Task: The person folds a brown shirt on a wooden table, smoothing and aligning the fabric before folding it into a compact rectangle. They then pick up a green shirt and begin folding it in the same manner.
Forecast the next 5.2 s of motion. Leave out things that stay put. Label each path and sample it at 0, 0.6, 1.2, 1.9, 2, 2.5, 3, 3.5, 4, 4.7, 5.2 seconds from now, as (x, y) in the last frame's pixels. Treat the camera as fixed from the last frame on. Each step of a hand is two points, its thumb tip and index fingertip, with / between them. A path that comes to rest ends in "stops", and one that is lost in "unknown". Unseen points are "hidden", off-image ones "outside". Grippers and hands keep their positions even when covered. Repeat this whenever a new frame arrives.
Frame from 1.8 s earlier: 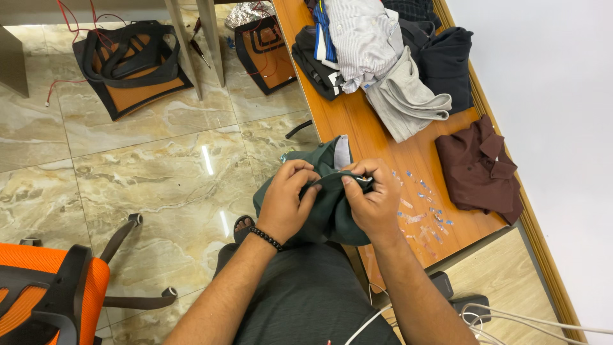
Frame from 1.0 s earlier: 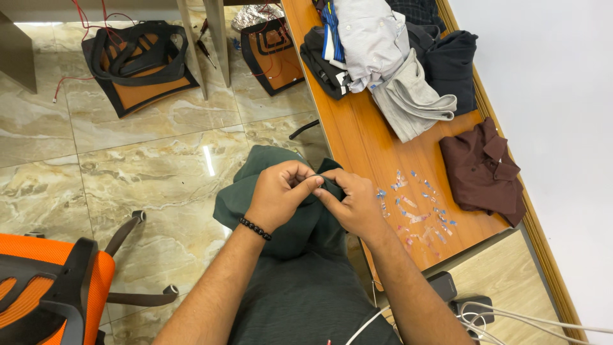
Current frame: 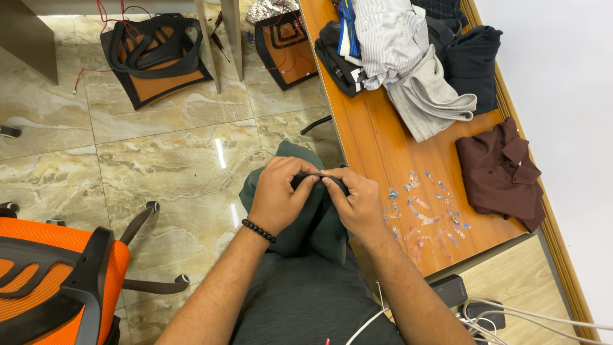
left hand: (314, 176)/(313, 172) (317, 185)/(315, 180) (316, 177)/(314, 175) (317, 179)/(314, 180) (317, 178)/(313, 179) (317, 184)/(316, 179) (308, 175)/(304, 171) (318, 178)/(317, 177) (317, 183)/(318, 184) (318, 185)/(315, 182) (326, 186)/(323, 182)
right hand: (325, 179)/(324, 173) (337, 176)/(337, 171) (316, 203)/(328, 169) (319, 184)/(326, 184) (320, 183)/(325, 182) (338, 177)/(344, 173) (340, 174)/(345, 168) (322, 190)/(322, 178) (323, 191)/(323, 182) (327, 192)/(329, 187) (333, 179)/(334, 183)

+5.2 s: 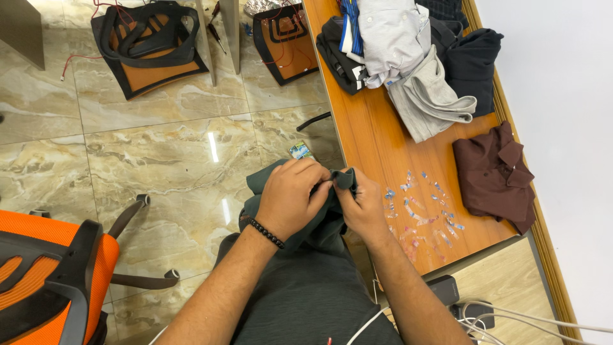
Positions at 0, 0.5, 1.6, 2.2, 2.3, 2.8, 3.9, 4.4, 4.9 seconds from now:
dark green shirt: (306, 211) (313, 197) (318, 209) (308, 204) (308, 207) (310, 212) (312, 210) (316, 197) (323, 196)
left hand: (327, 185)/(323, 180) (321, 182)/(324, 176) (316, 193)/(315, 190) (312, 175)/(311, 171) (315, 176)/(312, 172) (318, 185)/(316, 180) (321, 183)/(316, 181) (302, 167)/(300, 164) (304, 184)/(303, 171)
right hand: (333, 177)/(334, 181) (348, 176)/(344, 172) (350, 177)/(347, 170) (317, 191)/(318, 174) (323, 188)/(321, 179) (325, 191)/(324, 187) (334, 188)/(329, 184) (342, 177)/(340, 175) (359, 177)/(361, 172)

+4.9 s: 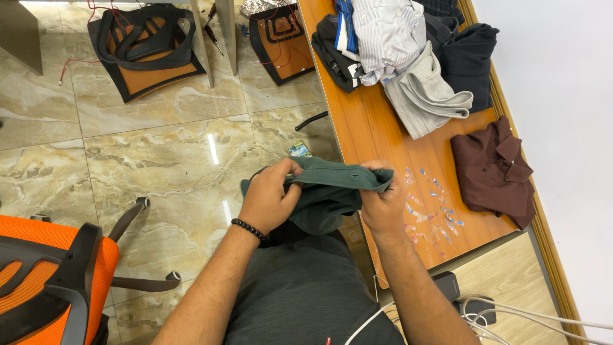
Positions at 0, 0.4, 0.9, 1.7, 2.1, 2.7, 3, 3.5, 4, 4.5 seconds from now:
dark green shirt: (321, 195) (322, 199) (292, 185) (317, 209) (318, 202) (306, 192) (308, 187) (321, 176) (345, 168) (350, 168)
left hand: (302, 183)/(300, 170) (316, 174)/(323, 172) (239, 139)/(255, 143) (329, 183)/(336, 162) (304, 179)/(305, 160) (302, 168)/(286, 168) (308, 163)/(293, 164) (292, 175)/(284, 166) (277, 187)/(273, 176) (260, 177)/(251, 173)
right hand: (357, 175)/(358, 170) (336, 195)/(347, 163) (354, 178)/(345, 170) (334, 195)/(341, 198) (349, 196)/(358, 206) (372, 169)/(358, 170) (365, 169)/(349, 171) (374, 156)/(381, 144) (421, 148)/(438, 140) (446, 135)/(460, 139)

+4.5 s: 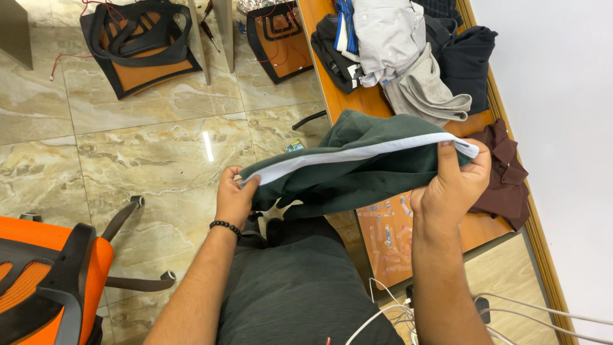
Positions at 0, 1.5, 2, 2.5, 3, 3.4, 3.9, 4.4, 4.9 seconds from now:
dark green shirt: (350, 170) (291, 177) (294, 173) (294, 178) (303, 180) (300, 184) (300, 182) stops
left hand: (258, 178)/(249, 173) (326, 171)/(311, 149) (320, 170)/(330, 155) (329, 161)/(323, 150) (328, 173)/(327, 156) (322, 171)/(315, 168) (318, 169)/(318, 173) stops
right hand: (447, 138)/(461, 142) (337, 169)/(336, 166) (328, 174)/(335, 160) (328, 176)/(329, 167) (335, 172)/(335, 167) (329, 176)/(328, 167) (328, 171)/(327, 165) (323, 175)/(320, 171) (327, 172)/(321, 178)

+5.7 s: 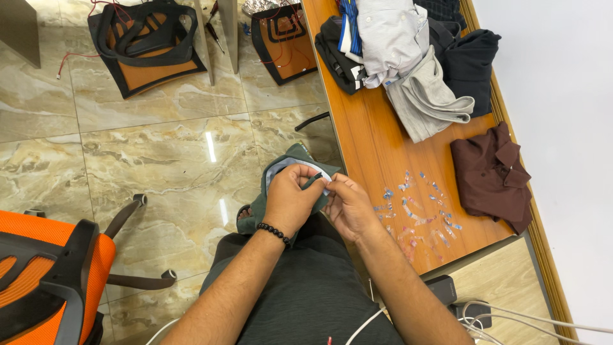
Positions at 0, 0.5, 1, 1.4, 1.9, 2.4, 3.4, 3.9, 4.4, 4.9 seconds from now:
left hand: (324, 181)/(319, 179) (320, 174)/(318, 178) (316, 175)/(317, 181) (315, 176)/(321, 180) (311, 179)/(316, 186) (315, 175)/(321, 181) (324, 175)/(327, 178) (316, 177)/(321, 180) (313, 176)/(314, 177) (313, 177)/(310, 170)

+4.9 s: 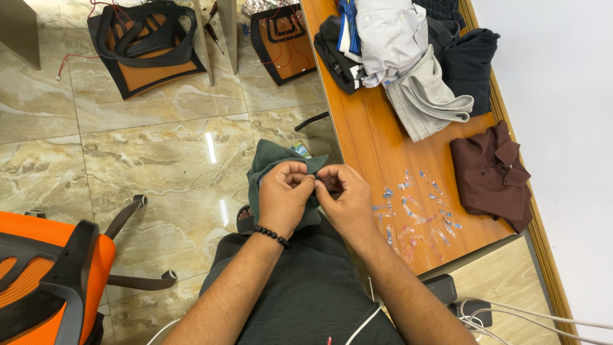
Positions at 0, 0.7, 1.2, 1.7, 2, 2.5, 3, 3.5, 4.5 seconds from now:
dark green shirt: (285, 177) (293, 178) (292, 182) (289, 181) (291, 183) (295, 184) (287, 178) (298, 196) (289, 189)
left hand: (313, 176)/(309, 169) (314, 176)/(305, 171) (320, 177)/(304, 177) (320, 176)/(314, 174) (331, 182)/(320, 175) (330, 193)/(322, 195) (313, 161)/(319, 174) (316, 168)/(325, 179) (311, 166)/(324, 172)
right hand: (316, 181)/(320, 174) (317, 185)/(320, 182) (331, 177)/(331, 174) (324, 185)/(329, 181) (331, 184)/(332, 183) (331, 174)/(329, 178) (317, 189)/(321, 172) (330, 180)/(335, 183) (332, 170)/(333, 165)

